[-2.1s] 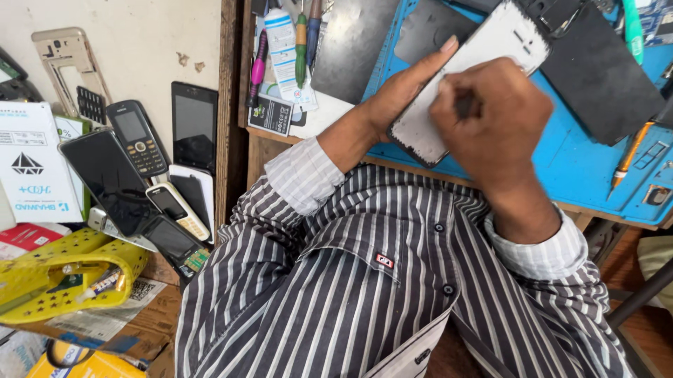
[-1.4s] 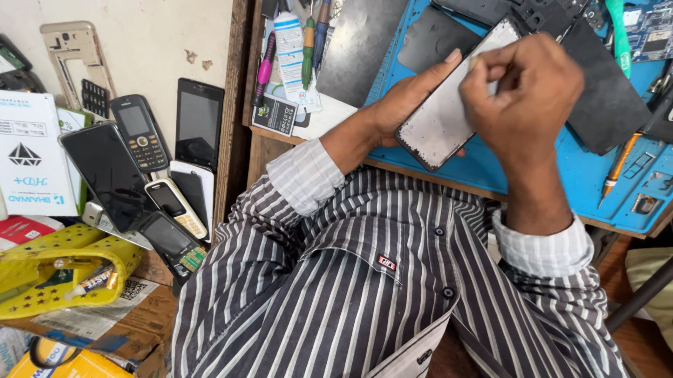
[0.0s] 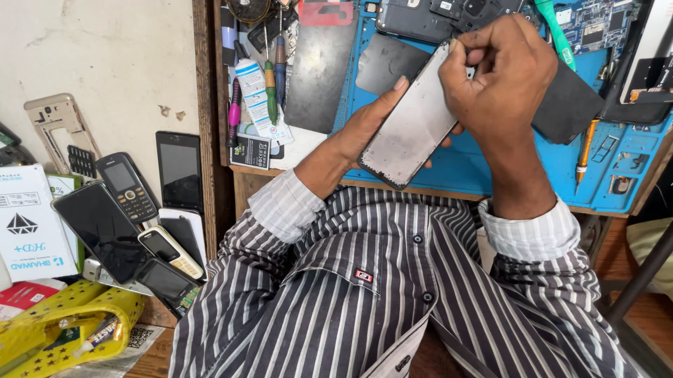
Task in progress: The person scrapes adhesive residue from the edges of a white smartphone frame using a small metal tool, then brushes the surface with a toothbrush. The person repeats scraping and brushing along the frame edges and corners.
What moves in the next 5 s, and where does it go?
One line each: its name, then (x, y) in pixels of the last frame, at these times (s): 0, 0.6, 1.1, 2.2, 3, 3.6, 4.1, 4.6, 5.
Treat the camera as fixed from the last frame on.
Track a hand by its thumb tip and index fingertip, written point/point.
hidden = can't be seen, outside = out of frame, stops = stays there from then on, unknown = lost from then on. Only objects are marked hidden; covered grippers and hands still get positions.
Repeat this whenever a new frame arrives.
white smartphone frame with black edges: (421, 113) (417, 117) (425, 99) (420, 106) (431, 103) (436, 106) (440, 110) (438, 107) (436, 115)
small metal scraping tool: (452, 39) (452, 42) hidden hidden (522, 82) (455, 48) (451, 50) (448, 52) (445, 53)
left hand: (401, 80)/(451, 97) (401, 79)/(450, 101) (398, 73)/(436, 89) (399, 67)/(441, 90) (397, 78)/(454, 82) (366, 72)/(449, 74) (378, 79)/(443, 78) (371, 80)/(444, 94) (376, 86)/(442, 86)
right hand: (461, 45)/(472, 53) (455, 47)/(467, 49) (381, 127)/(392, 131) (409, 127)/(410, 129) (529, 90)/(531, 90) (458, 49)/(466, 60) (443, 58)/(452, 67) (398, 91)/(410, 94) (453, 58)/(459, 69)

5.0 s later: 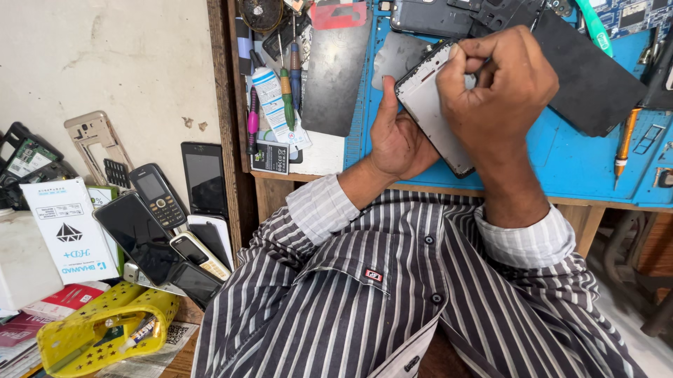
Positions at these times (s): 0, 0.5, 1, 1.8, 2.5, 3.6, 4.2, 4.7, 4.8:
left hand: (386, 80)/(455, 76) (387, 78)/(451, 83) (390, 76)/(455, 82) (388, 79)/(456, 77) (385, 76)/(440, 102) (393, 75)/(459, 84) (392, 72)/(447, 99) (385, 77)/(450, 68) (385, 76)/(449, 69)
right hand: (463, 47)/(471, 59) (432, 69)/(443, 73) (423, 69)/(439, 72) (468, 42)/(477, 54) (399, 89)/(411, 88) (419, 72)/(428, 72) (411, 76)/(421, 75) (456, 44)/(462, 49) (455, 46)/(461, 47)

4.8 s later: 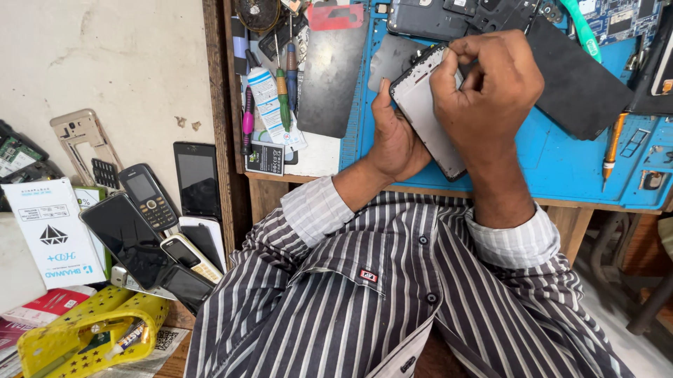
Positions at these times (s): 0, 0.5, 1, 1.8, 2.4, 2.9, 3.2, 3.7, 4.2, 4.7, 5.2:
white smartphone frame with black edges: (444, 109) (443, 110) (441, 110) (456, 113) (511, 144) (503, 155) (503, 147) (491, 116) (497, 108) (493, 98) (490, 92)
small metal scraping tool: (447, 45) hidden hidden (526, 107) hidden hidden hidden hidden hidden hidden hidden
left hand: (383, 80)/(446, 73) (381, 80)/(450, 78) (381, 82)/(444, 74) (353, 93)/(452, 54) (416, 76)/(485, 92) (455, 125)/(491, 129) (451, 110)/(492, 122) (439, 94)/(478, 97) (431, 90)/(463, 117) (425, 83)/(456, 116) (421, 85)/(460, 109)
right hand: (452, 51)/(458, 52) (440, 60)/(447, 62) (448, 48)/(454, 50) (535, 106)/(536, 110) (602, 107)/(605, 108) (583, 108)/(588, 108) (592, 106)/(592, 106) (443, 130)/(448, 131) (425, 121)/(434, 118) (432, 110)/(440, 112) (421, 114)/(431, 111)

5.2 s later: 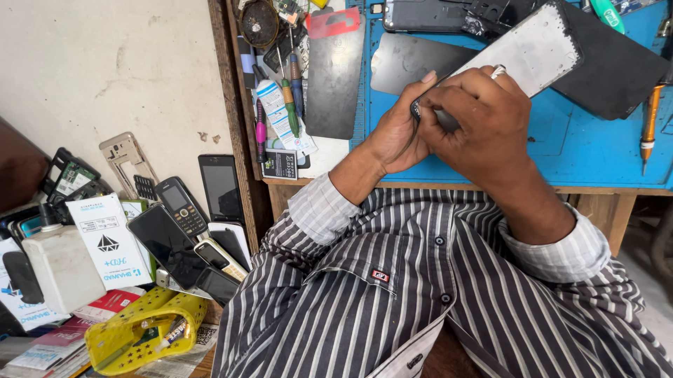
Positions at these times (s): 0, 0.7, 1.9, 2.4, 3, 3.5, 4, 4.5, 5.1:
white smartphone frame with black edges: (496, 76) (493, 72) (492, 74) (470, 55) (477, 54) (477, 53) stops
left hand: (424, 76)/(467, 96) (422, 75)/(466, 87) (420, 74)/(465, 84) (397, 63)/(460, 58) (402, 63)/(459, 65) (405, 66)/(446, 90) (402, 66)/(450, 84) (404, 66)/(440, 94) (404, 63)/(449, 78)
right hand: (422, 105)/(431, 101) (421, 109)/(427, 104) (437, 102)/(452, 103) (520, 132)/(520, 124) (479, 117)/(471, 93) (410, 104)/(415, 98) (419, 81)/(422, 83) (406, 97)/(416, 93) (422, 76)/(425, 78)

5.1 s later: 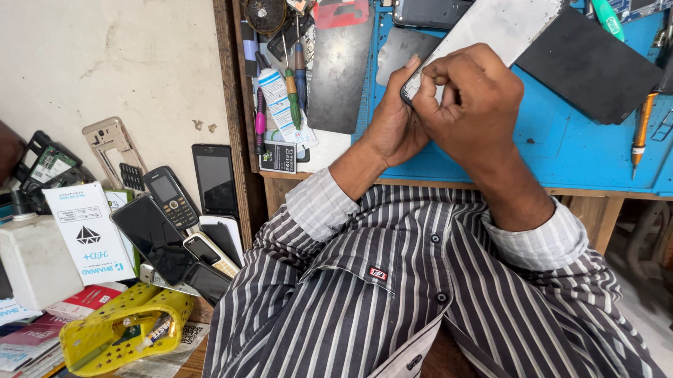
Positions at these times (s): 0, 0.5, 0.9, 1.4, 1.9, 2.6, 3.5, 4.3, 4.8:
left hand: (409, 60)/(453, 77) (412, 61)/(455, 72) (409, 59)/(453, 73) (410, 63)/(453, 72) (410, 62)/(439, 86) (410, 55)/(459, 75) stops
right hand: (430, 74)/(433, 75) (440, 73)/(443, 70) (415, 88)/(427, 89) (441, 71)/(442, 69) (416, 86)/(428, 88) (418, 87)/(426, 85) (449, 57)/(457, 59) (448, 68)/(452, 71) (424, 99)/(429, 95)

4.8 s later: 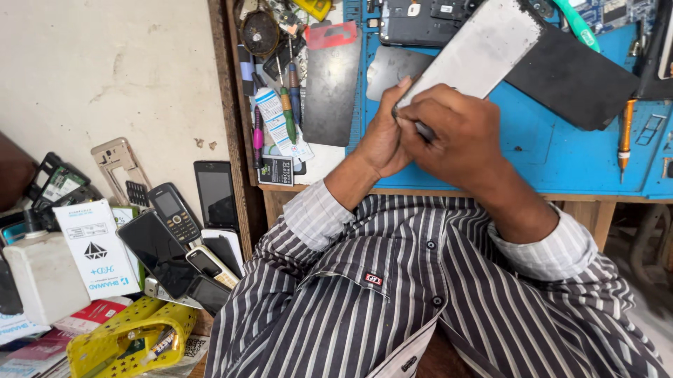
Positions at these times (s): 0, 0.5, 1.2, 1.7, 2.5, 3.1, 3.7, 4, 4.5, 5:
white smartphone frame with black edges: (470, 69) (472, 72) (470, 78) (471, 82) (472, 85) (471, 85) (468, 78) (455, 62) (448, 68) (447, 70)
small metal scraping tool: hidden hidden hidden (535, 5) (525, 5) (525, 54) (524, 92) (524, 109) (541, 82) (530, 93)
left hand: (403, 79)/(447, 88) (405, 80)/(434, 103) (411, 83)/(460, 85) (410, 82)/(473, 83) (413, 84)/(473, 85) (414, 84)/(470, 84) (406, 85)/(449, 80) (391, 80)/(453, 65) (388, 104)/(445, 59) (386, 101)/(442, 60)
right hand: (412, 111)/(416, 107) (417, 109)/(425, 110) (469, 50)/(480, 49) (546, 14)/(553, 12) (531, 11)/(543, 8) (503, 37)/(509, 39) (434, 125)/(441, 118) (529, 110)/(536, 109) (550, 83)/(561, 77) (529, 100)/(546, 91)

